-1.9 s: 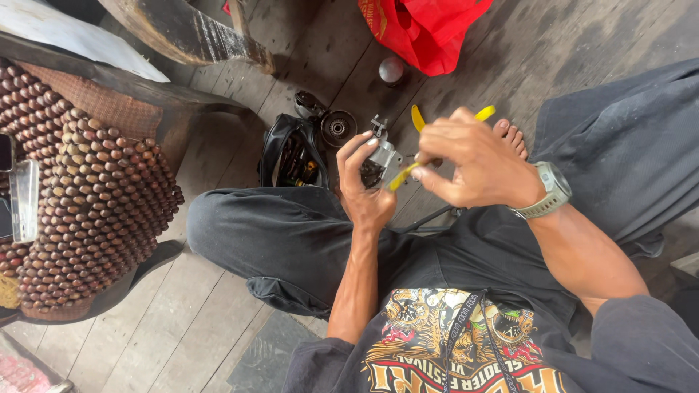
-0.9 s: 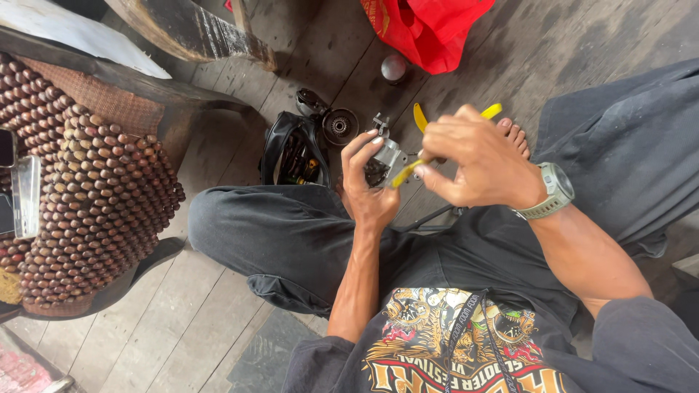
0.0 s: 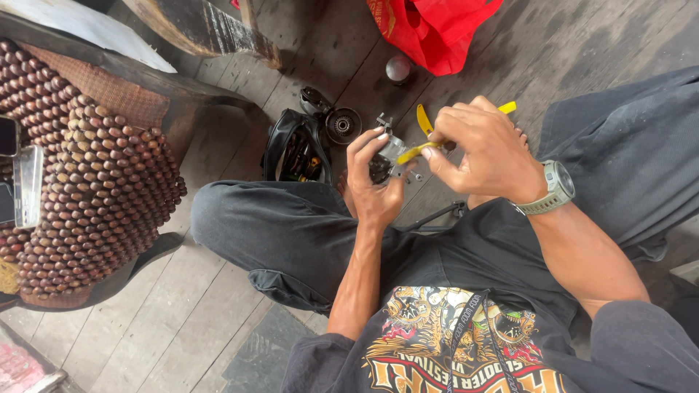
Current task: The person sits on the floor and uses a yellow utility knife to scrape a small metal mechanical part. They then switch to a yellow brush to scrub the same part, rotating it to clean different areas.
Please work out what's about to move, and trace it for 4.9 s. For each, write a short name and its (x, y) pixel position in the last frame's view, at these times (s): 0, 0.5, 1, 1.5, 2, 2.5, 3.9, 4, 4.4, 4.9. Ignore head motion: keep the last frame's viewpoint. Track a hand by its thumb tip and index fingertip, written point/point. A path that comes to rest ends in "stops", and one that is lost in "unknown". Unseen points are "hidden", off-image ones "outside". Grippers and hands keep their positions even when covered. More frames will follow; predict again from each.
small grey metal mechanical part: (389, 158) (387, 158) (366, 157) (374, 165) (395, 147) (397, 136) (381, 152) (379, 151) (381, 147) (385, 149)
yellow-handled brush: (450, 135) (447, 138) (405, 146) (400, 142) (422, 129) (429, 117) (433, 144) (451, 125) (458, 124) (474, 105)
left hand: (419, 161)/(385, 135) (418, 160)/(383, 134) (394, 163)/(356, 134) (263, 180)/(247, 131) outside (373, 187)/(324, 107) (399, 162)/(377, 120) (382, 167)/(379, 119) stops
right hand: (425, 148)/(440, 149) (422, 151)/(437, 152) (384, 175)/(380, 130) (385, 174)/(369, 146) (409, 155)/(400, 129) (402, 160)/(394, 105) (409, 158)/(416, 156) (419, 137)/(428, 136) (428, 134)/(437, 140) (440, 115)/(450, 121)

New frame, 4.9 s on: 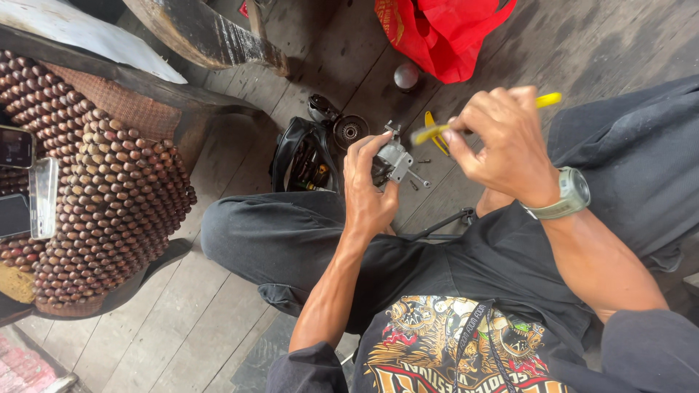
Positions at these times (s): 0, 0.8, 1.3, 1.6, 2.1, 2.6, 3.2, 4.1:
yellow-handled brush: (484, 118) (463, 132) (449, 147) (446, 147) (445, 151) (456, 142) (451, 152) (457, 149)
right hand: (449, 128)/(459, 134) (435, 142)/(443, 148) (426, 161)/(435, 165) (427, 159)/(436, 165) (426, 164)/(437, 167) (429, 158)/(441, 160) (428, 169)/(443, 173) (431, 167)/(445, 168)

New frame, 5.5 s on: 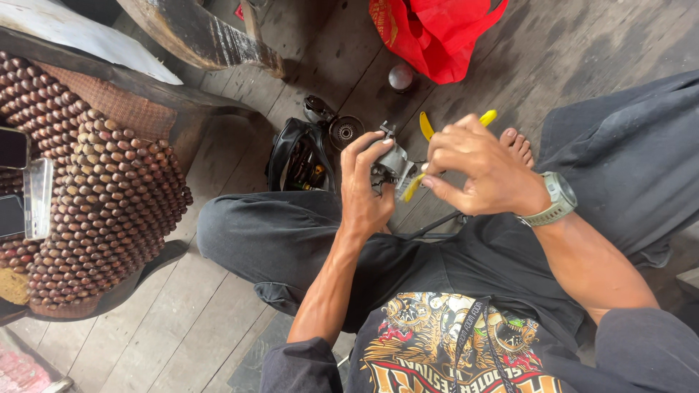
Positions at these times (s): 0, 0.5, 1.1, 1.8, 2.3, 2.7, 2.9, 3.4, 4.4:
small grey metal mechanical part: (391, 168) (388, 166) (391, 165) (395, 167) (395, 167) (397, 167) (394, 165) (386, 161) (382, 156)
yellow-handled brush: (444, 156) (458, 143) (466, 145) (470, 140) (465, 142) (466, 145) (463, 146) (454, 139) (445, 113)
left hand: (385, 179)/(391, 141) (383, 179)/(390, 140) (383, 182)/(397, 138) (382, 184)/(398, 139) (382, 185)/(399, 140) (382, 185)/(400, 140) (387, 179)/(398, 140) (390, 170)/(386, 136) (390, 159)/(377, 131)
right hand: (424, 178)/(438, 179) (429, 161)/(444, 164) (428, 169)/(432, 168) (431, 165)/(431, 158) (427, 167)/(427, 160) (428, 167)/(428, 160) (425, 168)/(424, 161) (415, 163)/(412, 150) (414, 144)/(415, 131)

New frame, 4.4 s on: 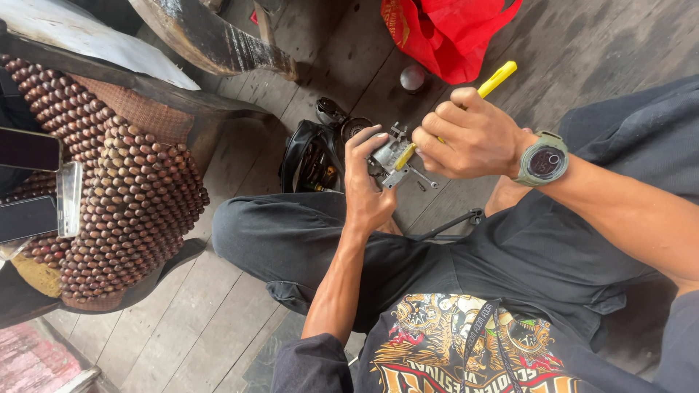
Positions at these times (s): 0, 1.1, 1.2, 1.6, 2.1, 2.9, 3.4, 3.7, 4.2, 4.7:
small grey metal mechanical part: (391, 159) (397, 166) (397, 164) (400, 167) (400, 166) (402, 166) (402, 172) stops
yellow-handled brush: (454, 116) (459, 120) (457, 124) (452, 132) (455, 129) (460, 128) (457, 134) (455, 135) (464, 121) (463, 125)
left hand: (399, 162)/(386, 135) (407, 167)/(397, 138) (409, 168)/(398, 137) (413, 169)/(406, 139) (414, 169)/(402, 139) (416, 179)/(395, 123) (432, 183)/(398, 145) (427, 178)/(401, 133) (418, 175)/(389, 126) (420, 179)/(396, 133)
right hand: (423, 148)/(424, 135) (429, 154)/(430, 138) (428, 160)/(427, 143) (426, 165)/(424, 154) (429, 164)/(434, 158) (428, 156)/(440, 157) (425, 162)/(436, 162) (423, 163)/(436, 164) (428, 146)/(441, 145) (427, 149)/(442, 150)

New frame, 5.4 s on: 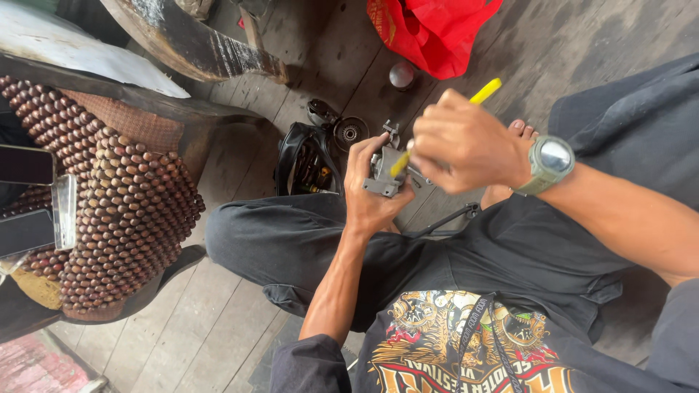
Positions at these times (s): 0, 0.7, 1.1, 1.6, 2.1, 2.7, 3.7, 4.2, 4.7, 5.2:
small grey metal mechanical part: (387, 172) (387, 173) (385, 174) (387, 177) (387, 178) (385, 176) (374, 168) (374, 164) (376, 160) (382, 163)
yellow-handled brush: (444, 127) (442, 130) (433, 142) (444, 126) (441, 131) (446, 122) (442, 125) (436, 134) (430, 141) (440, 122)
left hand: (406, 179)/(385, 134) (407, 180)/(386, 137) (407, 179)/(386, 137) (407, 183)/(387, 141) (408, 186)/(390, 142) (412, 179)/(389, 137) (338, 181)/(375, 133) (340, 161)/(373, 128) (340, 153)/(380, 128) (339, 155)/(386, 132)
right hand: (415, 153)/(425, 156) (411, 156)/(424, 160) (406, 169)/(419, 173) (412, 149)/(425, 153) (412, 154)/(424, 160) (416, 144)/(426, 146) (412, 144)/(422, 148) (405, 159)/(418, 161) (400, 161)/(410, 166) (409, 144)/(422, 146)

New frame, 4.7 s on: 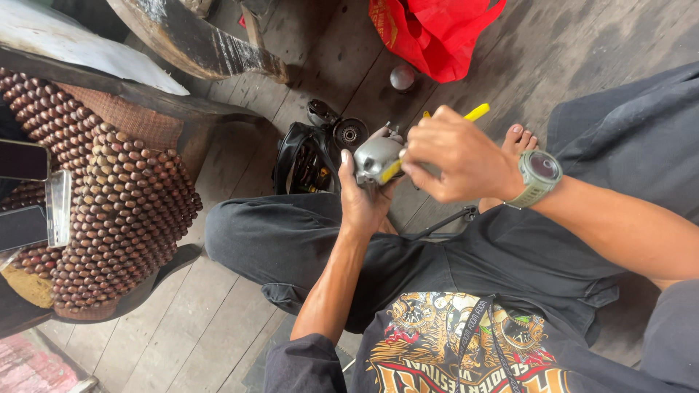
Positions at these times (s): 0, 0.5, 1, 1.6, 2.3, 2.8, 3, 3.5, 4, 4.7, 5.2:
yellow-handled brush: (434, 143) (444, 125) (432, 146) (436, 140) (436, 135) (441, 132) (445, 125) (435, 144) (441, 135) (445, 139) (433, 163)
left hand: (342, 154)/(382, 130) (341, 156)/(388, 134) (344, 156)/(391, 134) (337, 157)/(394, 136) (337, 155)/(389, 134) (352, 158)/(391, 135) (351, 156)/(389, 135) (360, 161)/(388, 137) (353, 161)/(385, 135) (361, 166)/(371, 130) (372, 168)/(368, 134)
right hand: (403, 163)/(413, 168) (412, 146)/(425, 148) (405, 170)/(411, 172) (407, 163)/(414, 166) (406, 158)/(416, 161) (409, 153)/(424, 155) (413, 144)/(424, 146) (406, 165)/(416, 169) (409, 159)/(419, 161) (413, 153)/(421, 155) (415, 168)/(420, 170)

